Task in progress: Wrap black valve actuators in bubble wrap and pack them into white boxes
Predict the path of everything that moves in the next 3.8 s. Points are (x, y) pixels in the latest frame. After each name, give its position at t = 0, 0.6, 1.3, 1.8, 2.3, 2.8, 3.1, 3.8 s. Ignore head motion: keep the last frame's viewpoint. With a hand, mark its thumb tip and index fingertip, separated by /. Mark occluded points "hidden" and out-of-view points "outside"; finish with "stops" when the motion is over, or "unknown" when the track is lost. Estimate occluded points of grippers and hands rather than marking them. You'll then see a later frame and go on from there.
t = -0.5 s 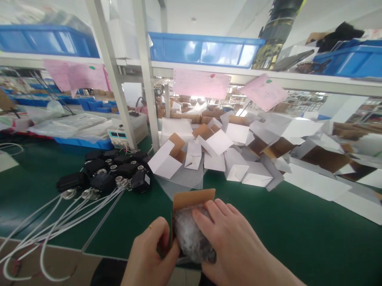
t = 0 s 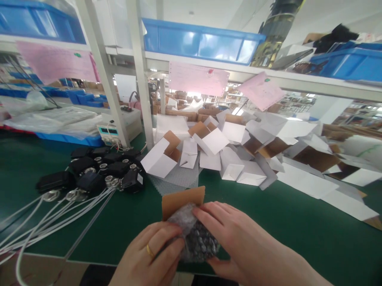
white cardboard box with brown interior: (185, 222) (185, 222) (185, 235) (184, 237) (184, 237) (185, 247) (184, 254) (183, 247)
bubble-wrapped valve actuator: (192, 234) (187, 227) (184, 236) (183, 243) (178, 244) hidden hidden hidden
left hand: (171, 246)/(186, 245) (194, 245)/(203, 236) unknown
right hand: (207, 255)/(191, 218) (211, 219)/(202, 228) (211, 272)/(193, 217) (189, 265)/(190, 217) (188, 227)/(185, 220) (186, 277)/(179, 240) (190, 285)/(180, 252) (189, 270)/(176, 250)

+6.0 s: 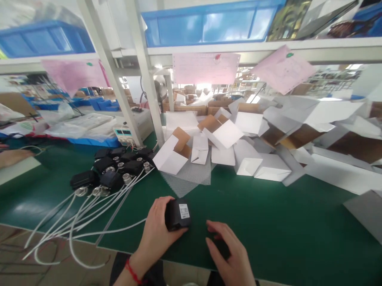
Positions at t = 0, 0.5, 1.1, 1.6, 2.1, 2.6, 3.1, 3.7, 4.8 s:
black valve actuator with white cable: (178, 214) (199, 238) (185, 244) (192, 241) (195, 237) (198, 233) (208, 242) (205, 247) (189, 236)
left hand: (179, 224)/(173, 202) (192, 245)/(186, 220) (185, 260)/(184, 225) (182, 254)/(183, 225) (194, 253)/(191, 223) (199, 243)/(189, 226) (197, 251)/(191, 234) (196, 258)/(191, 238) (177, 221)/(197, 227)
right hand: (213, 239)/(208, 225) (187, 260)/(199, 222) (191, 262)/(196, 223) (193, 262)/(202, 223) (211, 256)/(202, 217) (199, 239)/(206, 213) (221, 228)/(190, 234) (225, 234)/(196, 233) (196, 262)/(209, 233)

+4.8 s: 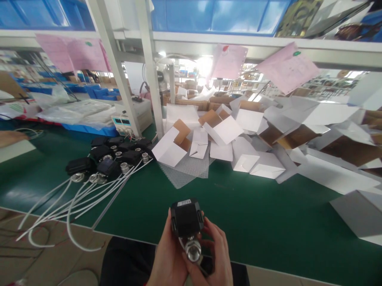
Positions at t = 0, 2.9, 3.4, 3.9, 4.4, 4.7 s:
black valve actuator with white cable: (187, 221) (188, 243) (196, 224) (204, 218) (208, 215) (208, 216)
left hand: (174, 209)/(194, 215) (188, 226)/(194, 223) (200, 212)/(196, 209) (194, 193)/(192, 189) (181, 176)/(184, 176) (184, 177)/(187, 173)
right hand: (191, 247)/(205, 221) (206, 227)/(206, 233) (211, 218)/(210, 225) (219, 218)/(215, 218) (223, 216)/(217, 217) (223, 215)/(219, 216)

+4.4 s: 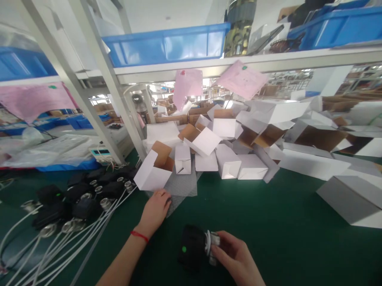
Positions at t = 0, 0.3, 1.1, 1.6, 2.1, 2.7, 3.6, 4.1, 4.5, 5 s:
black valve actuator with white cable: (195, 247) (195, 247) (235, 227) (230, 227) (239, 224) (231, 230) (173, 261) (177, 256) (179, 253) (182, 249)
bubble wrap bag: (174, 191) (177, 196) (168, 248) (162, 239) (160, 270) (153, 237) hidden hidden hidden (204, 269)
white cardboard box with brown interior: (154, 168) (154, 168) (151, 194) stops
bubble wrap bag: hidden hidden (178, 215) (163, 232) stops
left hand: (168, 200)/(172, 200) (171, 202)/(174, 196) (135, 249)/(145, 262) (177, 268)/(182, 278) (129, 241)/(118, 249) (191, 241)/(195, 238) unknown
right hand: (209, 245)/(207, 244) (209, 244)/(208, 243) (251, 237)/(244, 228) (248, 238)/(242, 231) (253, 237)/(251, 229) (247, 239)/(242, 231) (213, 265)/(204, 266) unknown

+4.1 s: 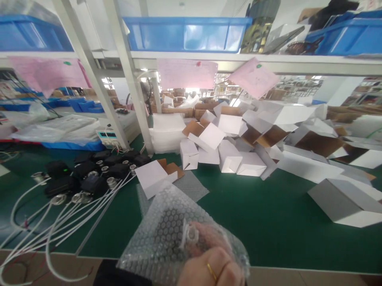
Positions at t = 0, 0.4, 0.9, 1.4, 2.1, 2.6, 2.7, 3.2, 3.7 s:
black valve actuator with white cable: (179, 229) (181, 226) (183, 224) (184, 222) (186, 227) (178, 237) (179, 243) (205, 236) (220, 228)
bubble wrap bag: hidden hidden (202, 241) (201, 227) (204, 222) (184, 227) (184, 230) (207, 231) (220, 223)
white cardboard box with brown interior: (158, 177) (158, 177) (158, 177) (158, 177) (158, 177) (158, 177) (158, 177) (158, 177) (168, 184)

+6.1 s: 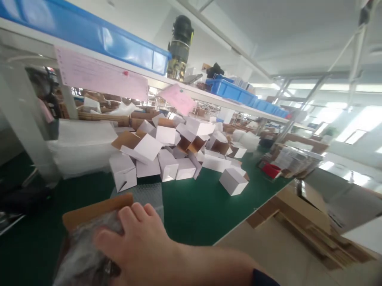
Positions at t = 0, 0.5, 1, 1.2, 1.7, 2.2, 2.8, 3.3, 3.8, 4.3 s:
black valve actuator with white cable: (90, 254) (109, 249) (108, 250) (112, 243) (110, 248) (107, 257) hidden hidden hidden hidden
bubble wrap bag: (87, 253) (106, 248) (108, 248) (112, 241) (110, 246) (107, 255) hidden hidden hidden hidden
white cardboard box with brown interior: (99, 251) (103, 239) (102, 241) (108, 233) (109, 239) (105, 250) (97, 262) (96, 279) (98, 271) (96, 270)
right hand: (107, 268)/(102, 233) (110, 275)/(109, 245) (136, 226)/(130, 239) (135, 236)/(122, 210) (131, 215)/(120, 221) (126, 223)/(117, 231) (106, 247)/(98, 238) outside outside outside

